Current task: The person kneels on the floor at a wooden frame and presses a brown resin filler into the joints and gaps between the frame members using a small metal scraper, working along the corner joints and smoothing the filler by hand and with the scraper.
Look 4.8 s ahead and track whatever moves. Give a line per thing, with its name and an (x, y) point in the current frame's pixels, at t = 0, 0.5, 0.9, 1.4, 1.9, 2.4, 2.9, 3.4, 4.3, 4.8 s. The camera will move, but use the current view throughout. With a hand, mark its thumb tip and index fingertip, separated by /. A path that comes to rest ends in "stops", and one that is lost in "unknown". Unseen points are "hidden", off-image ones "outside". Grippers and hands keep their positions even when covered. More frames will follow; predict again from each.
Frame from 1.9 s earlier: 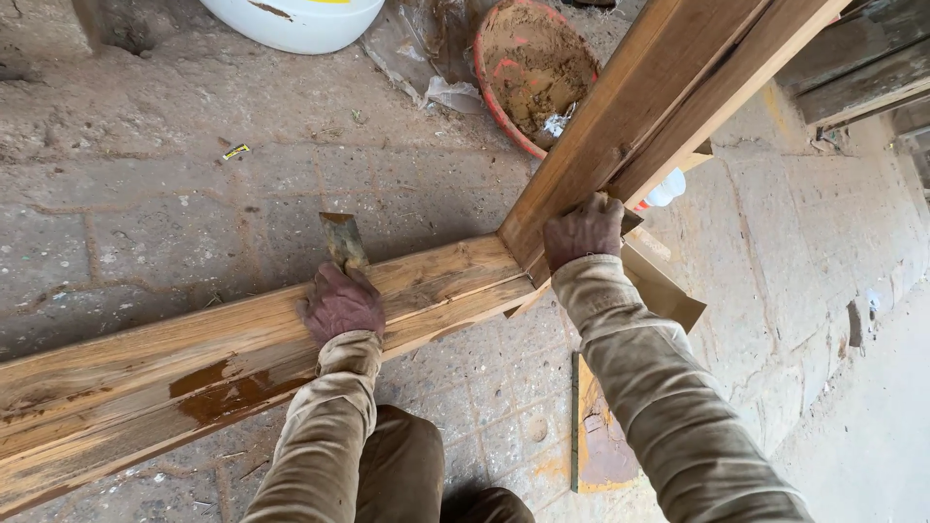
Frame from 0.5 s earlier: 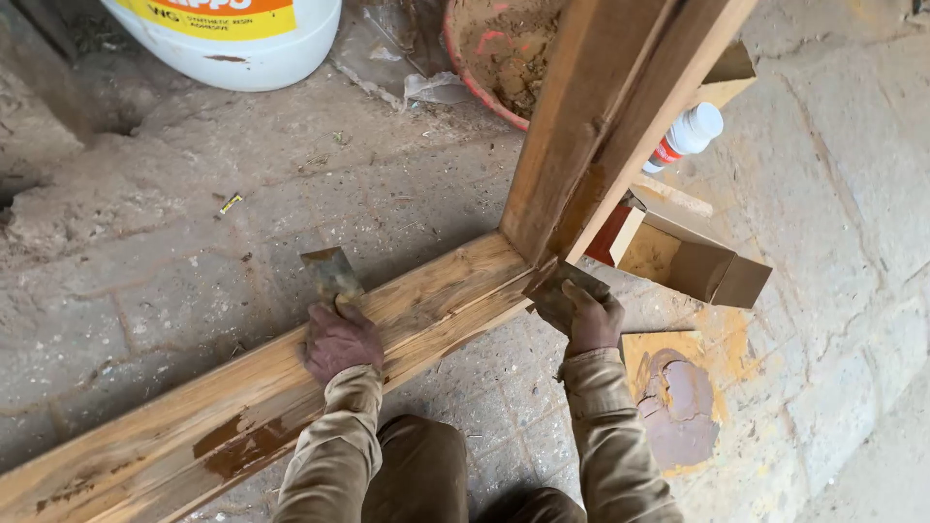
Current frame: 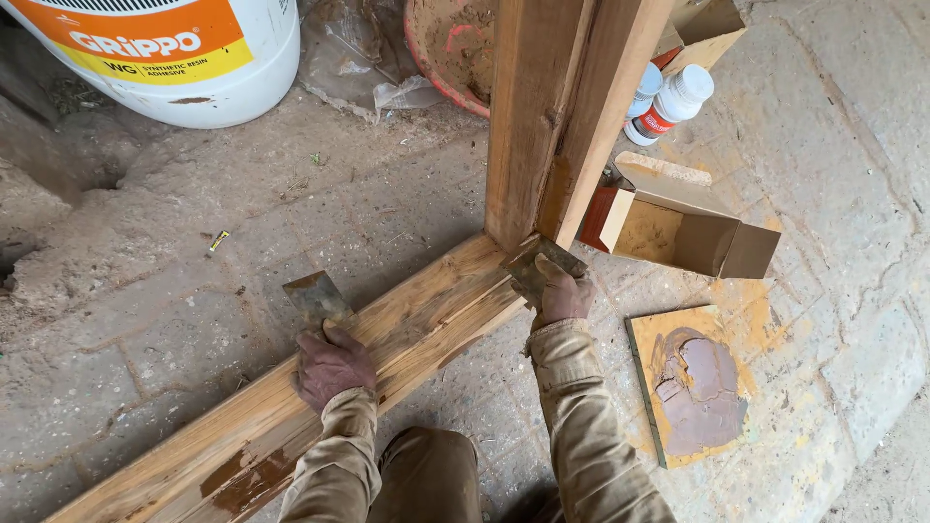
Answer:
wide metal scraper blade: (542, 270) (552, 242) (564, 225) (605, 181) (643, 252) (596, 235) (582, 187) (573, 171) (575, 161) (578, 249)
right hand: (542, 256)/(544, 249) (549, 231)/(551, 224) (563, 213)/(567, 201) (607, 174)/(608, 157) (659, 249)/(645, 234) (603, 253)/(580, 228) (594, 216)/(572, 190) (585, 218)/(594, 192) (565, 230)/(580, 215) (594, 261)/(609, 254)

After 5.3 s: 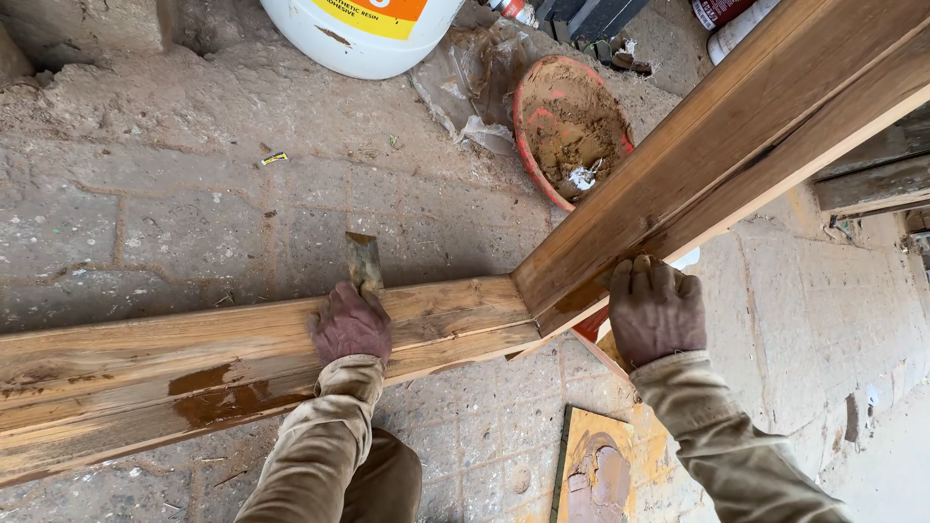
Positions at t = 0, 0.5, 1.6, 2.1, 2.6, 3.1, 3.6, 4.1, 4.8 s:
wide metal scraper blade: (639, 269) (616, 277) (593, 299) (565, 317) (555, 336) (577, 343) (556, 327) (562, 314) (547, 336)
left hand: (369, 292)/(357, 297) (369, 294)/(355, 298) (370, 291)/(356, 296) (367, 288)/(355, 298) (367, 282)/(353, 294) (365, 283)/(348, 295) (358, 275)/(347, 285) (360, 281)/(350, 292) (359, 287)/(348, 295)
right hand: (619, 277)/(634, 272) (596, 293)/(607, 293) (563, 319)/(571, 330) (540, 335)/(548, 344) (550, 346)/(545, 331) (579, 351)/(583, 337) (545, 359)/(538, 332) (560, 346)/(557, 319) (528, 374)/(542, 367)

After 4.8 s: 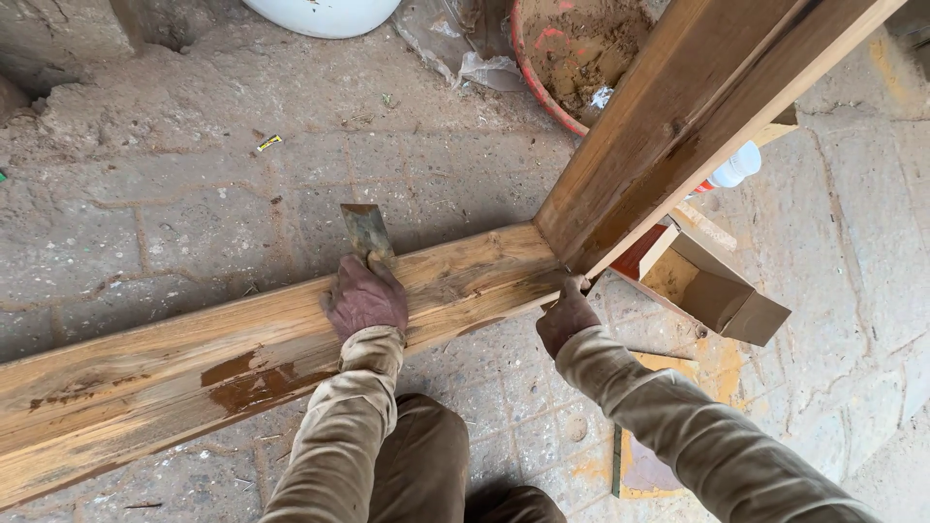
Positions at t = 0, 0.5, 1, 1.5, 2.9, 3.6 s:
wide metal scraper blade: (578, 288) (578, 271) (580, 279) (569, 269) (570, 274) (657, 261)
right hand: (562, 328)/(577, 320) (563, 313)/(572, 303) (559, 323)/(562, 308) (562, 311)/(570, 296) (554, 315)/(565, 307) (668, 281)/(654, 255)

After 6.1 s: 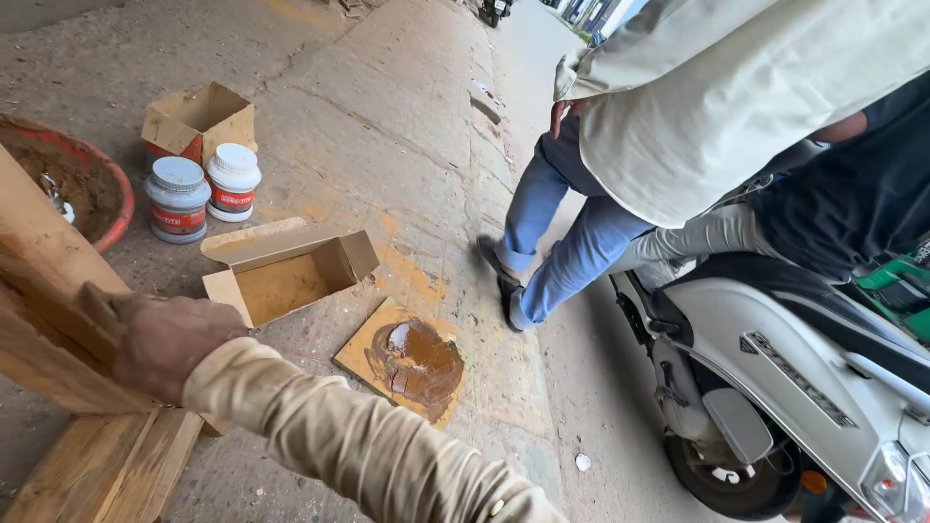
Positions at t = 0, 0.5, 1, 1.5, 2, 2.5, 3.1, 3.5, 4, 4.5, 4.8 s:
wide metal scraper blade: (105, 311) (177, 301) (58, 340) (234, 239) (89, 244) (76, 246) (216, 242) (145, 310) (151, 280) (109, 260) (108, 250)
right hand: (137, 334)/(135, 294) (179, 312)/(167, 302) (80, 346)/(69, 315) (233, 240)/(230, 228) (109, 272)/(95, 244) (85, 292)/(108, 271) (216, 245)/(210, 232) (181, 303)/(117, 303) (193, 314)/(134, 291) (159, 290)/(139, 257) (173, 296)/(179, 267)

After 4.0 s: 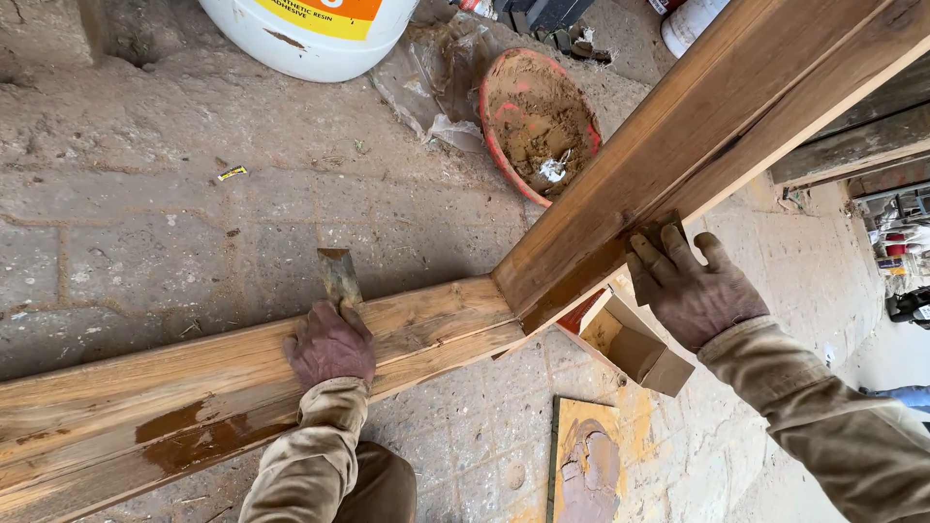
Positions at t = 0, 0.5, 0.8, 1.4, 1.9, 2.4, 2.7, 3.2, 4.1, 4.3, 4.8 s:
wide metal scraper blade: (654, 254) (656, 227) (656, 221) (650, 219) (696, 235) (683, 215) (667, 211) (677, 208) (670, 232) (665, 249) (649, 243)
right hand: (644, 289)/(635, 248) (654, 263)/(665, 240) (645, 270)/(665, 261) (626, 277)/(647, 274) (689, 270)/(671, 230) (682, 260)/(682, 231) (649, 249)/(669, 230) (639, 255)/(657, 258) (677, 251)/(664, 225) (673, 267)/(660, 242) (641, 278)/(641, 253)

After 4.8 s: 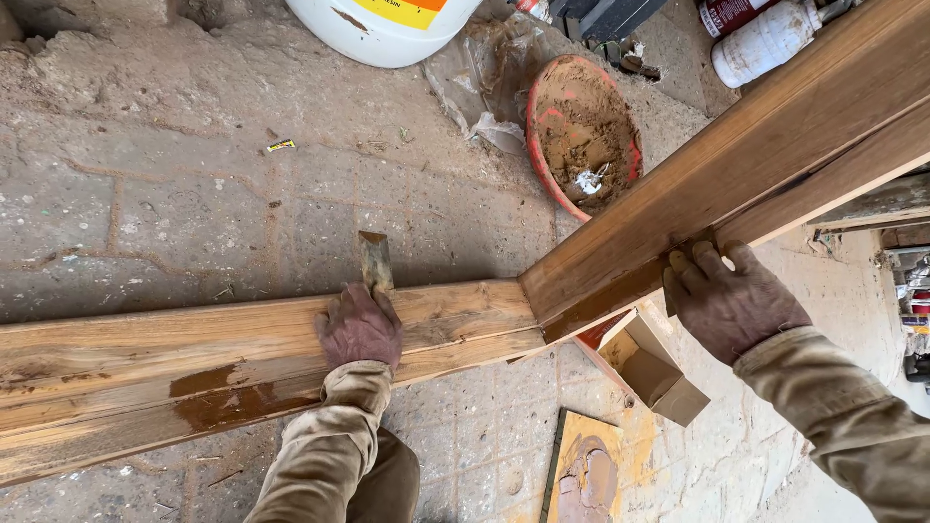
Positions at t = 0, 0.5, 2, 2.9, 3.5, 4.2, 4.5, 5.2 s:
wide metal scraper blade: (689, 259) (690, 239) (680, 255) (673, 262) (676, 262) (731, 254) (755, 246) (736, 231)
right hand: (677, 293)/(679, 267) (663, 289)/(678, 277) (668, 295)/(662, 263) (646, 306)/(665, 305) (654, 293)/(672, 286) (717, 278)/(723, 260) (747, 284)/(726, 244) (705, 279)/(721, 275)

